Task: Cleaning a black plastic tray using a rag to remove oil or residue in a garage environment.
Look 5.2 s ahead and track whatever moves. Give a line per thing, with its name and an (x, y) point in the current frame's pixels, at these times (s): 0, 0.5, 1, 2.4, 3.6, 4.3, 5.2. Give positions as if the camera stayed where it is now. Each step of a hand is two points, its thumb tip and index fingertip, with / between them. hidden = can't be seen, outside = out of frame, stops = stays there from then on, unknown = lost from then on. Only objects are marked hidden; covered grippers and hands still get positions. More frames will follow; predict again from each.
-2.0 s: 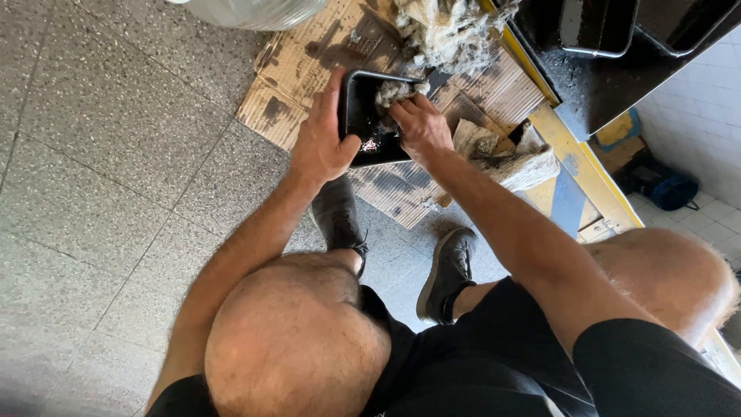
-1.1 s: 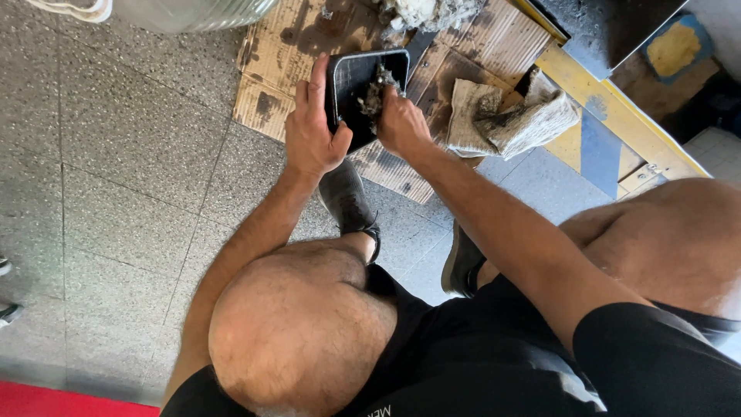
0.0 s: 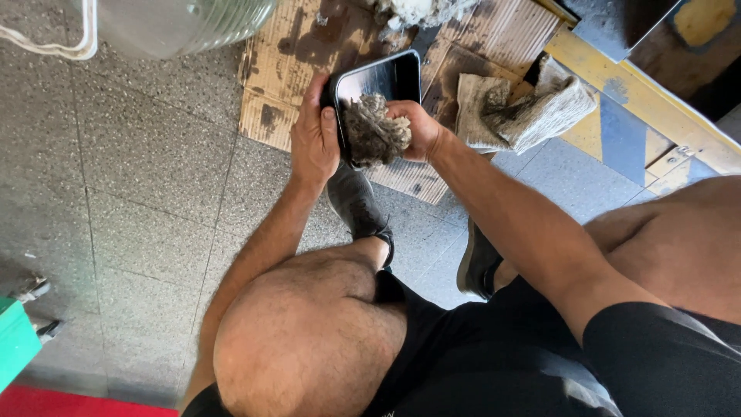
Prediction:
black plastic tray: (375, 100) (375, 104) (388, 91) (377, 94) (392, 84) (386, 84) (390, 102)
dirty wad of cotton rag: (375, 130) (355, 113) (373, 133) (380, 126) (354, 99) (352, 109) (388, 77)
left hand: (327, 111)/(323, 76) (325, 97)/(325, 78) (328, 121)/(334, 92) (333, 127)/(321, 107) (329, 103)/(328, 109) (330, 99)/(333, 100) (335, 98)/(333, 103)
right hand: (381, 120)/(365, 124) (367, 135)/(351, 113) (377, 157)/(372, 144) (367, 156)/(369, 147) (371, 112)/(355, 83) (374, 133)/(352, 92) (389, 109)/(363, 97)

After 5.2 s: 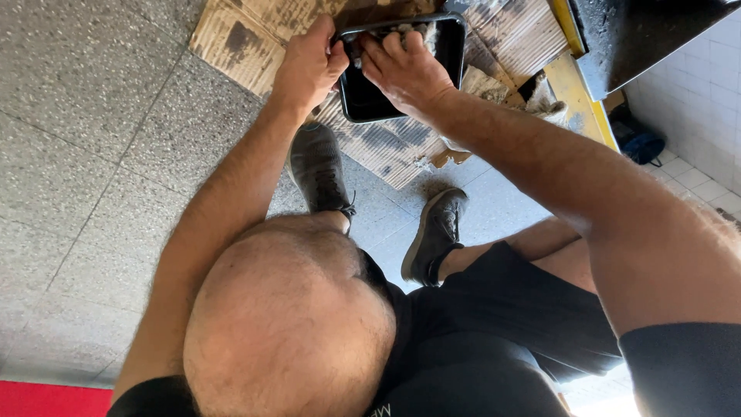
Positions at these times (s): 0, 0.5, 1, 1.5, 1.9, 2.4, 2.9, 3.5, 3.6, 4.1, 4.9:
black plastic tray: (399, 70) (395, 67) (394, 66) (396, 64) (403, 62) (398, 59) (379, 65) (418, 40) (448, 42) outside hidden
dirty wad of cotton rag: (399, 39) (415, 49) (397, 58) (366, 101) (381, 107) (454, 70) (466, 55) outside (630, 31) outside outside
left hand: (338, 43)/(333, 48) (338, 54)/(337, 57) (340, 49)/(342, 42) (336, 42)/(333, 51) (330, 61)/(330, 62) (331, 50)/(337, 28) (321, 49)/(322, 59) (314, 32)/(309, 40) (331, 42)/(328, 48) unknown
right hand: (388, 76)/(365, 53) (423, 73)/(428, 40) (394, 79)/(395, 44) (374, 111)/(360, 79) (395, 108)/(370, 90) (447, 99)/(439, 78) (471, 72)/(450, 40) outside (642, 33)/outside outside unknown

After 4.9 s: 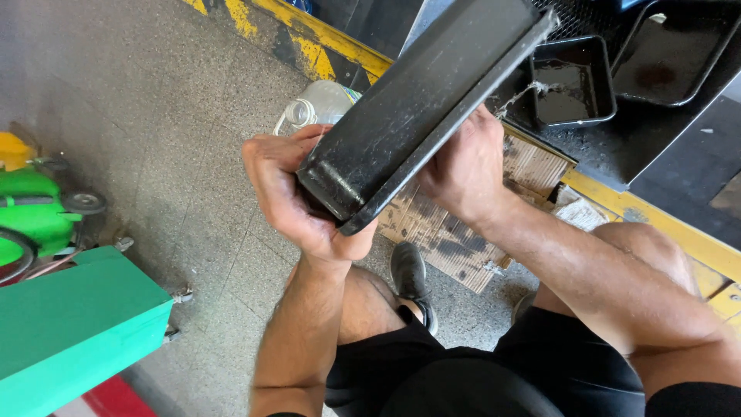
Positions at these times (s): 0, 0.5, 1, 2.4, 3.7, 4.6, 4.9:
black plastic tray: (426, 110) (431, 85) (337, 77) (427, 103) (431, 87) (478, 94) (396, 74)
dirty wad of cotton rag: (419, 161) (372, 193) (419, 164) (388, 203) (450, 139) (410, 213) (417, 176)
left hand: (369, 200)/(322, 160) (376, 165)/(326, 138) (273, 123)/(228, 100) (331, 165)/(315, 134) (338, 149)/(323, 100) (443, 197)/(365, 141) (307, 154)/(293, 111)
right hand: (424, 130)/(423, 121) (380, 193)/(366, 166) (407, 137)/(378, 120) (397, 213)/(371, 197) (432, 141)/(430, 119) (404, 182)/(396, 162) (426, 164)/(422, 141)

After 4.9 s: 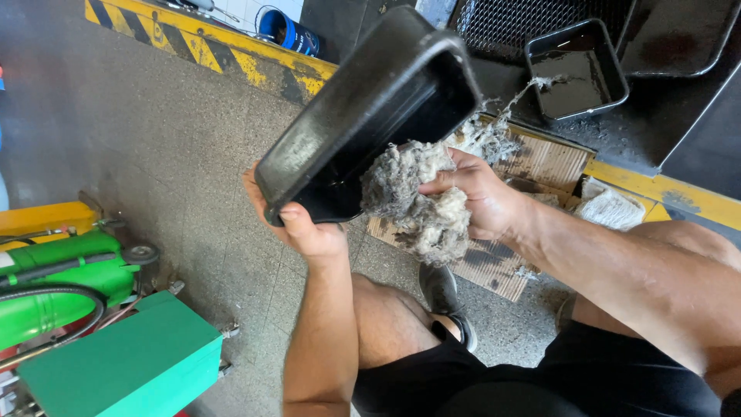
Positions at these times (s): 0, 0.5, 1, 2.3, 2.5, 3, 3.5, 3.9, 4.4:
black plastic tray: (365, 118) (313, 137) (314, 131) (406, 175) (409, 175) (413, 201) (380, 197) (382, 194) (399, 184)
dirty wad of cotton rag: (417, 199) (459, 175) (436, 146) (412, 142) (409, 159) (460, 174) (561, 70) (513, 131) (390, 164)
left hand: (292, 205)/(279, 167) (222, 227)/(234, 164) (225, 210)/(227, 167) (395, 203)/(351, 133) (399, 212)/(351, 137) (379, 212)/(310, 136) (334, 218)/(302, 176) (339, 212)/(307, 169) (366, 190)/(328, 146)
right hand: (423, 187)/(417, 165) (462, 163)/(427, 152) (459, 156)/(435, 115) (432, 164)/(412, 111) (406, 168)/(403, 131) (448, 165)/(435, 130) (581, 53)/(566, 42) (544, 102)/(503, 74) (417, 179)/(400, 137)

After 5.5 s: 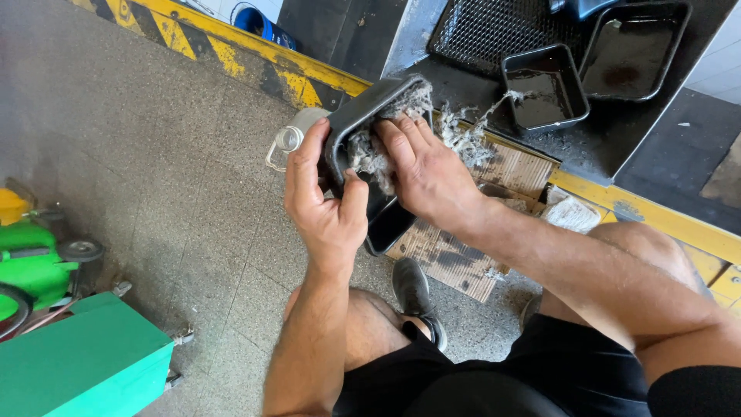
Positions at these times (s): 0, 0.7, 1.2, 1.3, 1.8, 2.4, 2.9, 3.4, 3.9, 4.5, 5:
black plastic tray: (376, 162) (348, 141) (346, 140) (334, 153) (348, 123) (398, 139) (385, 179) (389, 167) (402, 158) (389, 221) (393, 217)
dirty wad of cotton rag: (382, 141) (488, 91) (444, 130) (421, 146) (435, 123) (417, 73) (399, 91) (399, 80) (441, 108) (386, 137) (391, 136)
left hand: (346, 167)/(321, 118) (289, 171)/(242, 133) (334, 191)/(356, 160) (316, 170)/(323, 125) (281, 143)/(299, 129) (363, 160)/(373, 196) (339, 168)/(390, 184) (341, 167)/(397, 157) (382, 187)/(401, 172) (420, 171)/(397, 156) (423, 187)/(408, 150)
right hand: (393, 155)/(376, 125) (505, 66)/(479, 42) (432, 145)/(450, 102) (417, 184)/(419, 151) (431, 175)/(434, 67) (410, 129)/(391, 108) (391, 152)/(364, 116) (396, 121)/(368, 92) (428, 92)/(420, 83) (377, 176)/(368, 173) (394, 146)/(372, 135)

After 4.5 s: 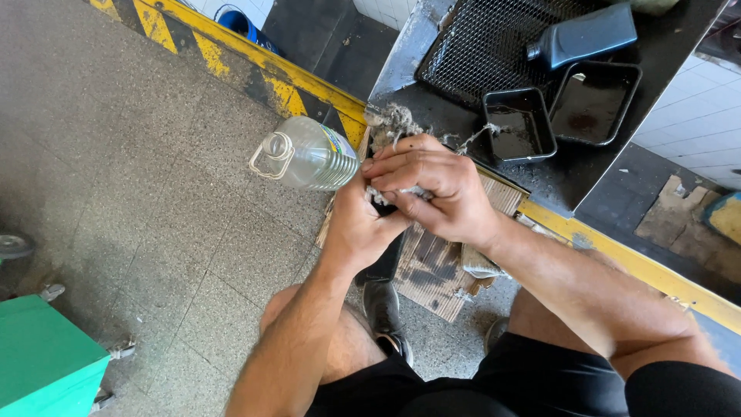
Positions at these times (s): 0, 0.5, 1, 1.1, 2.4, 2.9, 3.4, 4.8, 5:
black plastic tray: (384, 237) (388, 234) (392, 256) (406, 206) (407, 191) (393, 231) (400, 239) (399, 188) hidden
dirty wad of cotton rag: (394, 156) (399, 156) (422, 180) (462, 135) (443, 121) (421, 141) (439, 177) (436, 141) (401, 156)
left hand: (418, 192)/(397, 175) (419, 207)/(407, 171) (428, 232)/(422, 201) (384, 258)/(390, 216) (419, 245)/(403, 227) (334, 193)/(383, 183) (324, 209)/(412, 223) (415, 222)/(385, 207) (421, 225)/(394, 207)
right hand: (381, 192)/(373, 189) (401, 165)/(380, 153) (406, 181)/(392, 168) (439, 138)/(431, 129) (429, 142)/(414, 113) (393, 221)/(371, 196) (421, 201)/(412, 187) (449, 147)/(417, 143) (364, 225)/(341, 200)

